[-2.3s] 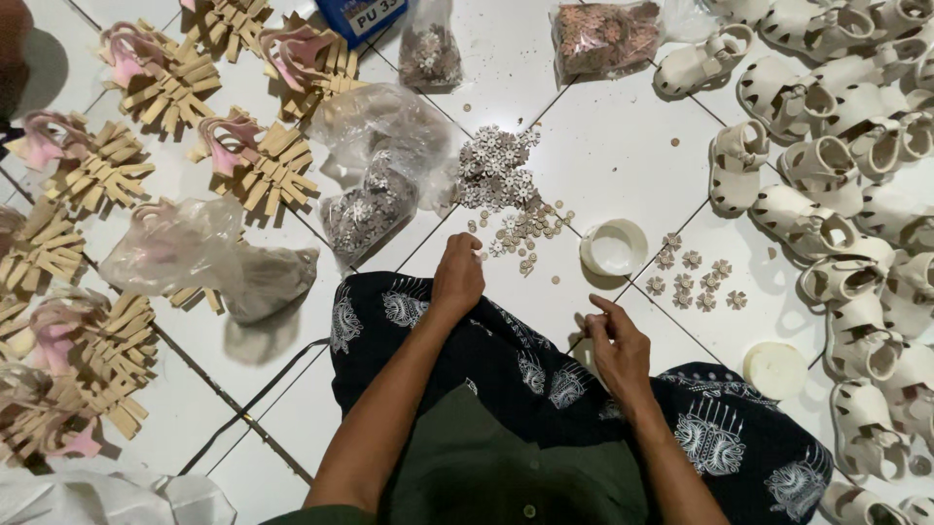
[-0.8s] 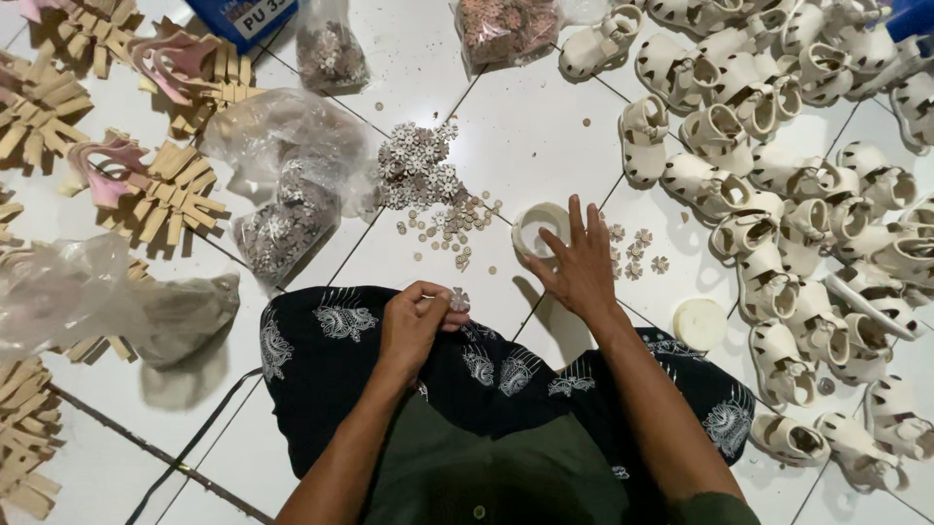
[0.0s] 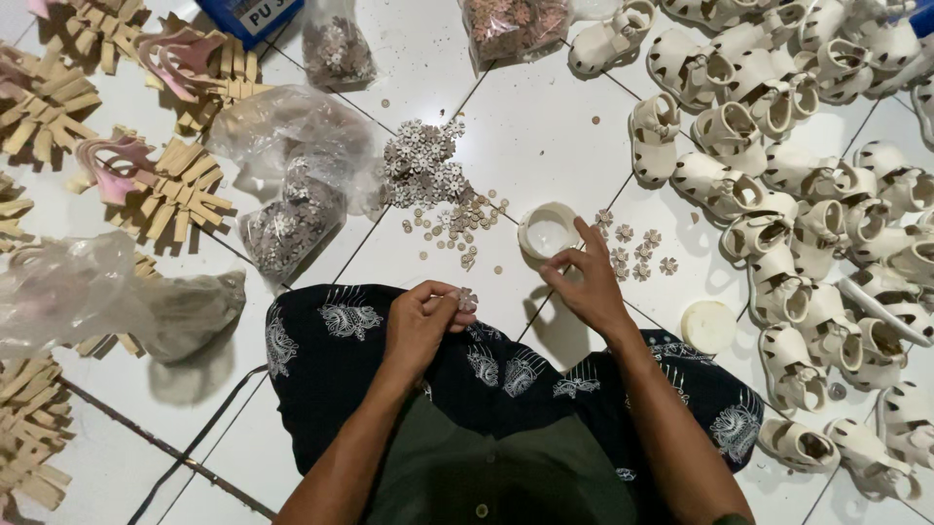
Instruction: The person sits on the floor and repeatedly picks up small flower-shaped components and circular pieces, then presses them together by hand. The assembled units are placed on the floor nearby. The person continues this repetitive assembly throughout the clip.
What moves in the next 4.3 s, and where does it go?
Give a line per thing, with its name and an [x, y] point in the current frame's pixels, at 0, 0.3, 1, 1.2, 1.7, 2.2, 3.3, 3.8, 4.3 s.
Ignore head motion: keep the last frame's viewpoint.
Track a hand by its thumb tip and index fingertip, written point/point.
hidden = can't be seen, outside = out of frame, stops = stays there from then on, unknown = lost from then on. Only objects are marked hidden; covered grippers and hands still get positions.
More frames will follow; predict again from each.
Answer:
small flower-shaped piece: [467, 299] [494, 307] [498, 306] [497, 303] [496, 300] [495, 302] [457, 298] [461, 297] [480, 306]
tiny beige round disc: hidden hidden hidden hidden hidden hidden hidden [499, 291] [526, 321]
left hand: [455, 293]/[462, 294] [483, 303]/[489, 303] [483, 301]/[494, 305] [484, 301]/[494, 304] [483, 301]/[493, 303] [481, 303]/[492, 303] [444, 298]/[454, 300] [447, 297]/[458, 300] [466, 304]/[477, 309]
right hand: [544, 270]/[552, 272] [533, 302]/[538, 270] [514, 346]/[503, 317] [510, 342]/[500, 310] [505, 338]/[498, 306] [504, 340]/[492, 305] [501, 278]/[505, 249] [503, 292]/[513, 265] [533, 315]/[542, 288]

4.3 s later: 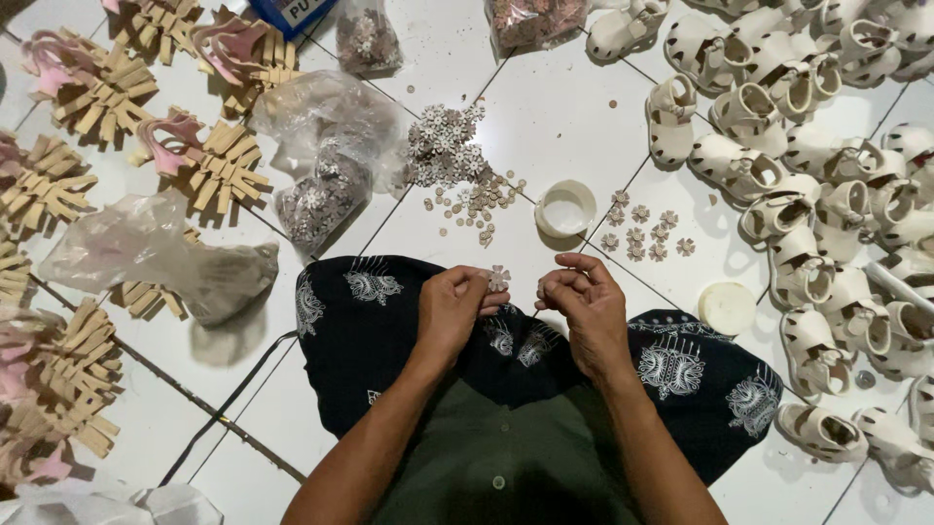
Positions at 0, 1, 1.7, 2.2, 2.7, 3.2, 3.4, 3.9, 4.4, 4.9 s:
small flower-shaped piece: [498, 277] [514, 280] [523, 288] [527, 298] [525, 297] [523, 302] [528, 303] [533, 308] [675, 241] [670, 222]
tiny beige round disc: [541, 289] [521, 288] hidden hidden hidden hidden hidden hidden hidden hidden
left hand: [484, 274]/[494, 280] [500, 275]/[508, 279] [508, 282]/[519, 288] [523, 296]/[525, 296] [506, 284]/[519, 295] [514, 292]/[522, 299] [515, 284]/[528, 297] [530, 304]/[534, 311] [522, 309]/[521, 297] [495, 295]/[497, 307]
right hand: [548, 282]/[557, 258] [529, 293]/[540, 263] [544, 282]/[554, 252] [540, 293]/[552, 261] [544, 291]/[552, 262] [534, 298]/[548, 261] [544, 296]/[555, 259] [544, 306]/[554, 272] [650, 242]/[672, 224] [662, 231]/[678, 215]

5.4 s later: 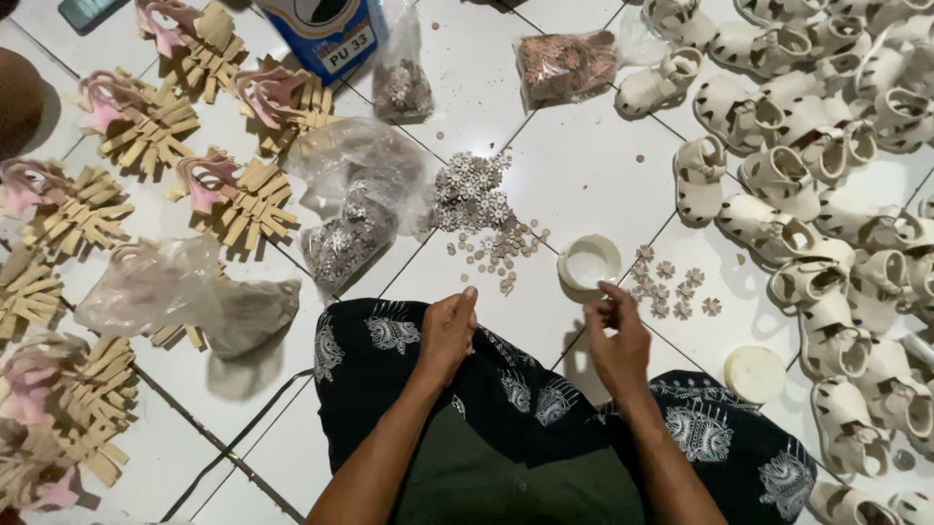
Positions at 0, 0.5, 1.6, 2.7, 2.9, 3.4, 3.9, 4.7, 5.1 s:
small flower-shaped piece: hidden hidden [499, 320] [502, 309] [519, 313] [532, 318] [534, 317] [524, 320] [515, 317]
left hand: [477, 296]/[475, 322] [475, 285]/[475, 291] [490, 314]/[497, 310] [492, 310]/[502, 313] [509, 313]/[519, 316] [522, 318]/[532, 318] [524, 322]/[535, 319] [513, 321]/[524, 320] [505, 319]/[516, 320]
right hand: [589, 312]/[600, 290] [502, 228]/[504, 196] [570, 289]/[589, 262] [631, 291]/[610, 299] [626, 326]/[606, 314] [544, 352]/[539, 326] [543, 353]/[537, 323] [545, 369]/[549, 347] [568, 364]/[589, 339]

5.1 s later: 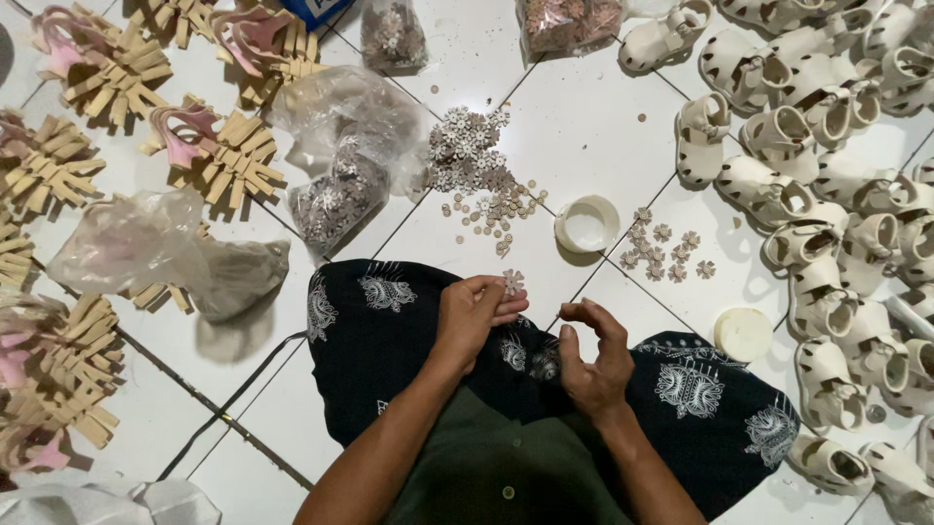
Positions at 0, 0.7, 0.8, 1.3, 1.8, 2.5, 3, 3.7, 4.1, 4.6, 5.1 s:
small flower-shaped piece: [512, 280] [461, 271] [462, 269] [495, 277] [519, 289] [532, 300] [534, 308] [537, 310] [532, 309] [539, 307] [545, 320]
tiny beige round disc: hidden hidden [511, 228] [551, 280] [542, 306] hidden hidden hidden hidden hidden hidden
left hand: [502, 281]/[512, 283] [450, 271]/[464, 273] [451, 270]/[464, 273] [484, 278]/[496, 281] [506, 289]/[519, 291] [519, 298]/[533, 299] [517, 298]/[535, 313] [537, 317]/[544, 317] [507, 289]/[536, 307] [535, 311]/[545, 315] [546, 331]/[549, 325]
right hand: [566, 326]/[588, 300] [509, 240]/[511, 213] [511, 240]/[512, 217] [559, 281]/[573, 256] [548, 309]/[573, 268] [552, 299]/[573, 270] [554, 305]/[569, 271] [553, 310]/[569, 274] [550, 311]/[567, 273] [556, 309]/[573, 270] [561, 321]/[579, 284]

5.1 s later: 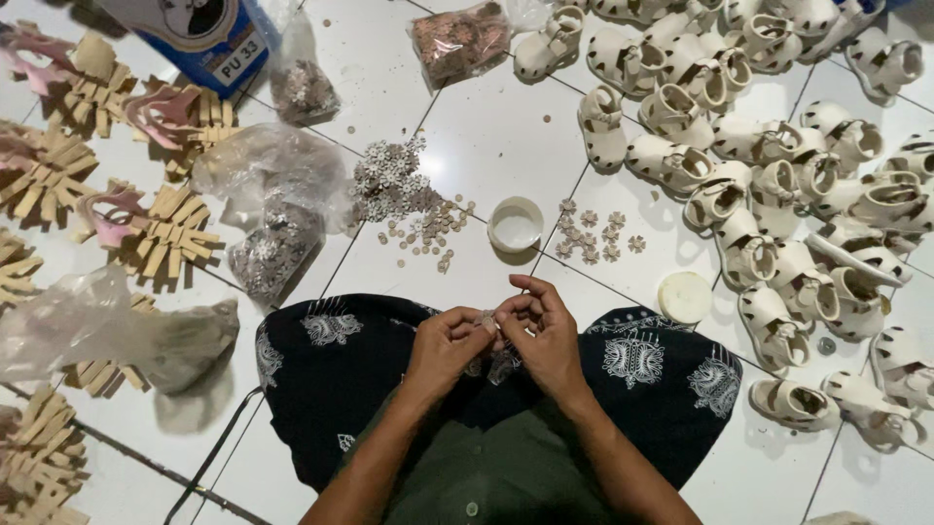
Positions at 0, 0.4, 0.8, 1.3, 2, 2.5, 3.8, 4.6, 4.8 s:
small flower-shaped piece: [489, 318] [632, 248] [620, 220] hidden hidden hidden hidden hidden hidden
small flower-shaped piece: hidden hidden hidden hidden hidden [455, 203] [438, 288] [452, 279] [452, 280]
left hand: [491, 328]/[495, 322] [483, 327]/[480, 315] [451, 319]/[457, 324] [420, 287]/[424, 300] [407, 279]/[418, 299] [426, 265]/[425, 257] [426, 287]/[436, 283] [444, 285]/[457, 284] [443, 285]/[457, 283]
right hand: [502, 316]/[513, 280] [612, 245]/[633, 230] [618, 224]/[636, 204] [596, 238]/[615, 215] [442, 203]/[448, 173] [461, 221]/[467, 195] [514, 264]/[528, 263] [459, 303]/[454, 282] [458, 305]/[451, 284]

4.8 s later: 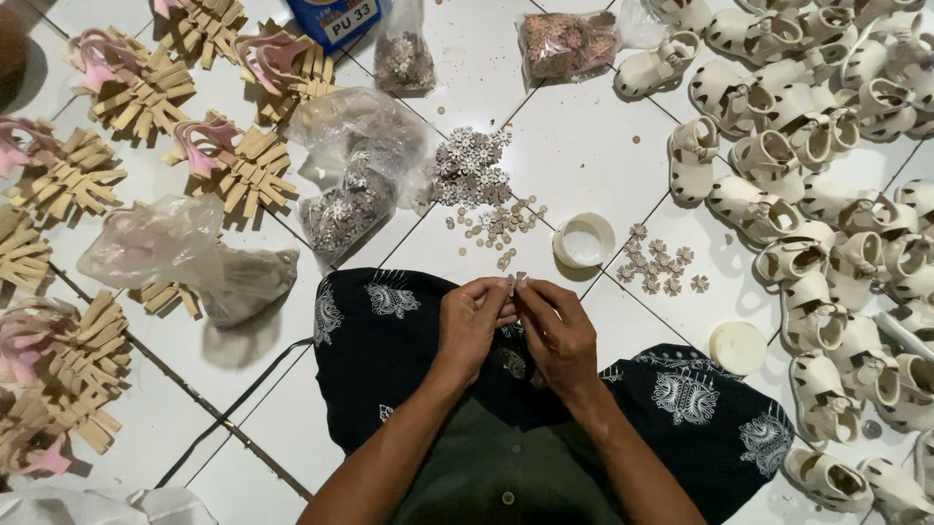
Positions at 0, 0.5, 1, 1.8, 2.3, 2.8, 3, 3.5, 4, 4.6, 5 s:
small flower-shaped piece: [517, 280] [518, 281] [508, 286] [468, 287] [486, 284] [510, 292] [517, 294] [523, 299] [529, 305] stops
tiny beige round disc: hidden hidden hidden hidden [529, 267] [537, 301] [530, 304] hidden hidden hidden hidden
left hand: [505, 283]/[517, 285] [507, 287]/[519, 287] [496, 285]/[507, 291] [456, 287]/[466, 291] [471, 283]/[484, 287] [495, 291]/[507, 293] [504, 293]/[515, 294] [509, 296]/[522, 300] [512, 298]/[529, 307] [520, 301]/[533, 310] [516, 308]/[522, 312]
right hand: [519, 307]/[520, 283] [519, 309]/[519, 282] [522, 320]/[542, 297] [511, 256]/[512, 236] [534, 268]/[550, 242] [541, 307]/[559, 267] [534, 307]/[555, 267] [535, 302]/[552, 267] [547, 301]/[559, 268] [548, 309]/[560, 276] [541, 312]/[551, 280]

